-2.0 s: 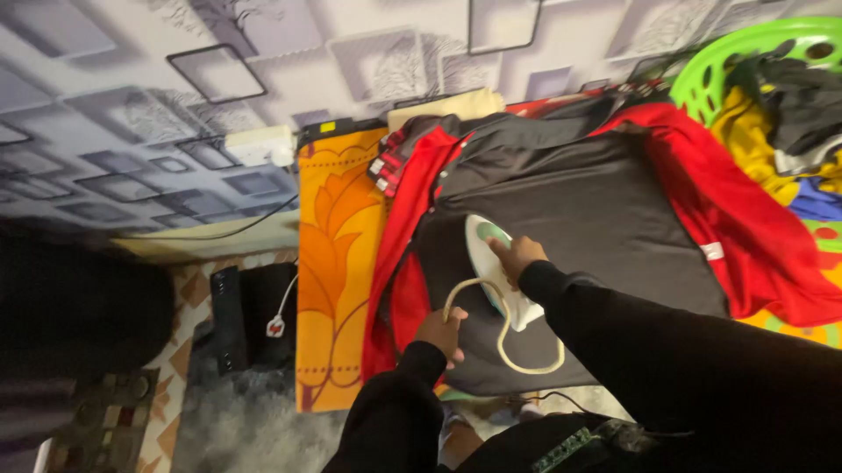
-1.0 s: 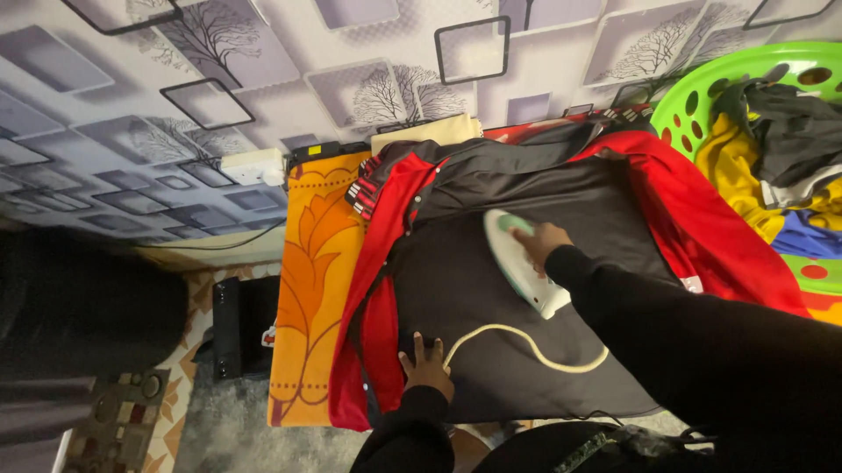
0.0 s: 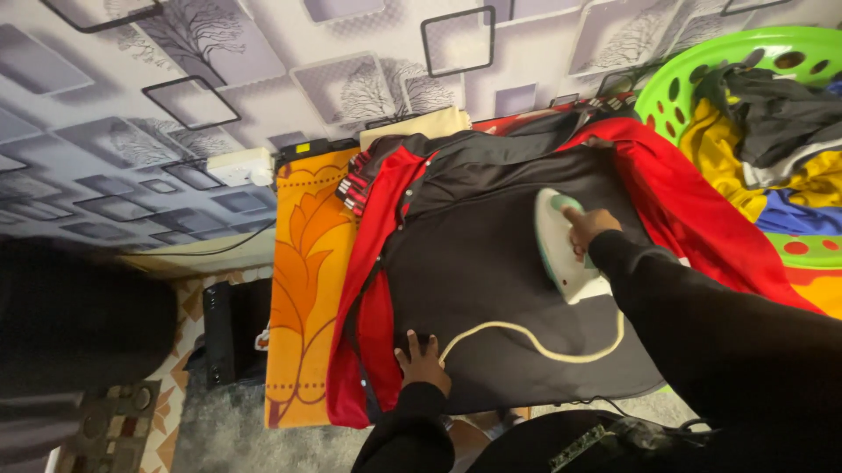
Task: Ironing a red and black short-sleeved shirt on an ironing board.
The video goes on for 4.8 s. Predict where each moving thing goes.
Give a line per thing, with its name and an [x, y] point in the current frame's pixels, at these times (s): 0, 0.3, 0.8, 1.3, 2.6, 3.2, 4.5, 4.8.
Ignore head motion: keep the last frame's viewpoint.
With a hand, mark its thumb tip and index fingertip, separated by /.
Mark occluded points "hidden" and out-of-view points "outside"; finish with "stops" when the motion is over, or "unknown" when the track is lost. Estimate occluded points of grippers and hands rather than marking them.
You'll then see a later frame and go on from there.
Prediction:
white and green iron: [567, 244] [623, 257] [638, 238] [616, 231] [655, 313] [650, 335] [508, 331] [640, 300]
left hand: [441, 366]/[433, 333] [443, 371]/[433, 334] [442, 362]/[433, 334] [442, 363]/[435, 334] [440, 364]/[435, 334] [433, 364]/[432, 338] [385, 373]/[390, 364] [388, 385]/[391, 366]
right hand: [559, 209]/[574, 245] [628, 217]/[627, 243] [638, 196]/[645, 227] [625, 184]/[624, 216] [668, 278]/[670, 311] [651, 300]/[654, 329] [510, 298]/[520, 334] [660, 260]/[652, 285]

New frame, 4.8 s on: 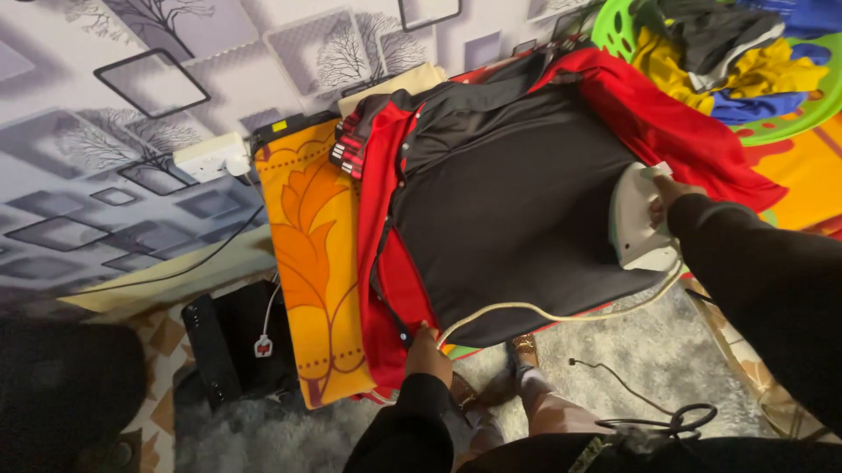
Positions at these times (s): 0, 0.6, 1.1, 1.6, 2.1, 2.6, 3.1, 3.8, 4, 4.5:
white and green iron: [641, 218] [469, 249] [452, 291] [435, 253] [456, 295] [505, 290] [660, 241] [545, 304] [487, 313] [501, 213]
left hand: [437, 348]/[435, 331] [432, 347]/[436, 329] [428, 354]/[437, 336] [426, 353]/[433, 335] [413, 383]/[420, 371] [424, 349]/[420, 329] stops
right hand: [651, 177]/[648, 202] [452, 219]/[472, 245] [443, 285]/[447, 283] [438, 246]/[448, 229] [457, 304]/[471, 286] [511, 291]/[530, 280] [670, 232]/[677, 245] [552, 311]/[568, 308] [498, 321]/[512, 303] [496, 204]/[514, 197]

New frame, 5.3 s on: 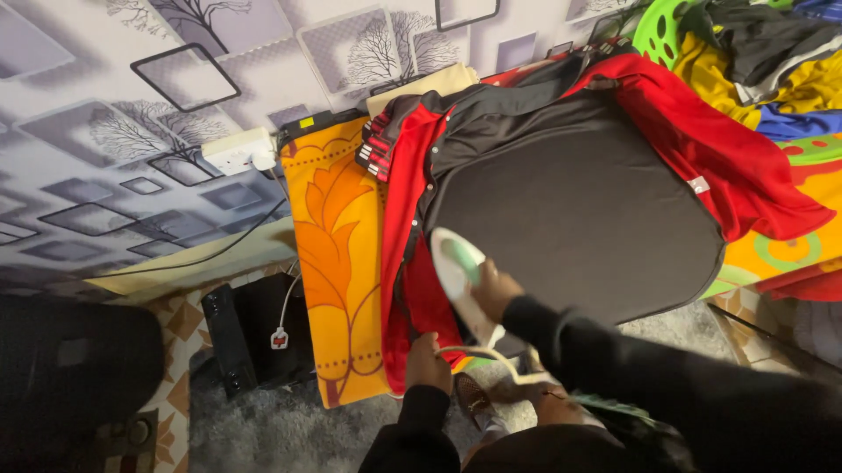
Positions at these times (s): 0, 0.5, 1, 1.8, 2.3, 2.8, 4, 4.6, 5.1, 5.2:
white and green iron: [464, 282] [454, 233] [493, 269] [522, 305] [519, 194] [631, 161] [506, 319] [472, 318] [595, 289] [638, 281]
left hand: [433, 353]/[434, 336] [438, 347]/[440, 338] [460, 343]/[465, 335] [465, 354]/[469, 336] [465, 348]/[464, 331] [468, 347]/[464, 334] [462, 347]/[449, 339] [439, 371]/[429, 367] [438, 373]/[425, 356] [438, 370]/[426, 359]
right hand: [471, 292]/[481, 280] [450, 222]/[467, 212] [498, 267]/[516, 258] [526, 312]/[544, 303] [522, 182]/[541, 171] [637, 150]/[647, 155] [521, 329]/[529, 308] [483, 328]/[494, 309] [608, 293]/[631, 289] [643, 277]/[671, 277]

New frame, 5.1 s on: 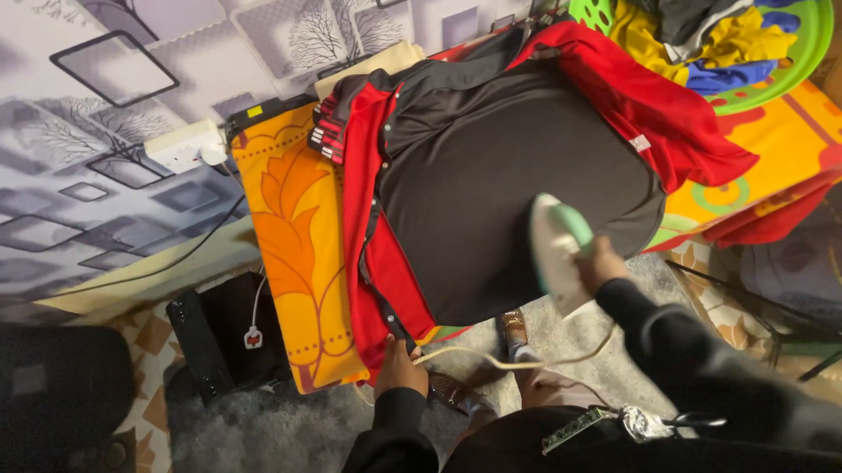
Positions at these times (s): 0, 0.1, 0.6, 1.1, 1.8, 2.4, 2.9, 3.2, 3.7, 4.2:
white and green iron: [560, 252] [600, 239] [623, 237] [568, 275] [431, 236] [527, 282] [478, 234] [577, 238] [513, 199] [604, 248]
left hand: [415, 353]/[401, 338] [415, 350]/[402, 340] [408, 355]/[400, 347] [408, 352]/[401, 350] [400, 359]/[399, 348] [390, 370]/[390, 362] [389, 369]/[391, 366] [388, 362]/[387, 363] [389, 366]/[391, 362] [408, 367]/[398, 364]
right hand: [573, 254]/[594, 248] [604, 236]/[630, 232] [631, 233]/[667, 234] [580, 279]/[601, 274] [434, 229]/[453, 215] [537, 287]/[556, 280] [482, 226]/[501, 213] [585, 235]/[611, 229] [516, 193]/[537, 181] [613, 257]/[628, 256]

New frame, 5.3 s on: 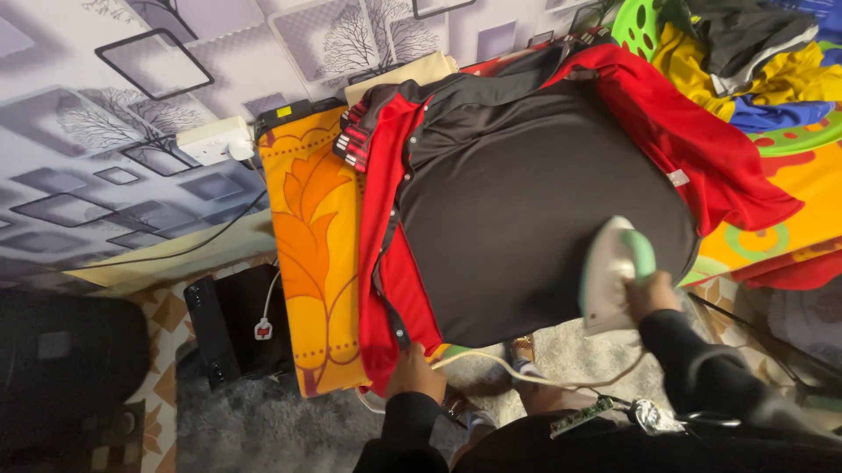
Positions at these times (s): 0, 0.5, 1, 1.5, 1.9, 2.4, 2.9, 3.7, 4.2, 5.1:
white and green iron: [614, 275] [472, 197] [509, 286] [499, 317] [560, 236] [547, 284] [658, 243] [467, 262] [547, 253] [405, 301]
left hand: [435, 364]/[421, 353] [394, 387]/[378, 382] [396, 398]/[381, 395] [402, 398]/[391, 398] [417, 403]/[405, 403] [433, 388]/[419, 385] [443, 398]/[430, 403] [403, 421]/[393, 432] [395, 427]/[386, 433] [366, 436]/[360, 439]
right hand: [624, 279]/[647, 286] [467, 186]/[489, 181] [519, 290]/[538, 282] [506, 322]/[530, 315] [575, 246]/[574, 232] [554, 286]/[579, 283] [668, 241]/[676, 243] [469, 258]/[489, 246] [553, 245]/[576, 240] [404, 280]/[415, 291]

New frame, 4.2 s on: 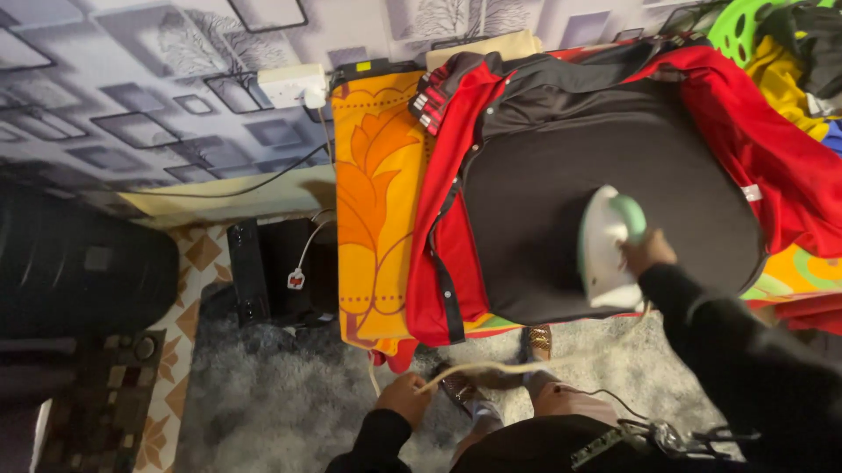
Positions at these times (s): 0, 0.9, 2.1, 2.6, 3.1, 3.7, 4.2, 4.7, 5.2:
white and green iron: [610, 248] [486, 262] [363, 201] [369, 213] stops
red and black shirt: [605, 173] [605, 173] [605, 173] [605, 173] [605, 173] [607, 202] [613, 185] [642, 245] [627, 248]
left hand: [434, 389]/[423, 393] [401, 394]/[393, 396] [342, 409]/[339, 407] [416, 344]/[417, 346] [466, 319]/[458, 330] [457, 323]/[465, 332] [466, 294]/[468, 314] unknown
right hand: [618, 241]/[642, 241] [483, 242]/[489, 257] [370, 251]/[372, 237] [445, 269]/[446, 252] [730, 302]/[736, 313] [752, 252]/[767, 273] [758, 238]/[762, 247] outside/[840, 337] [766, 367]/[766, 371]

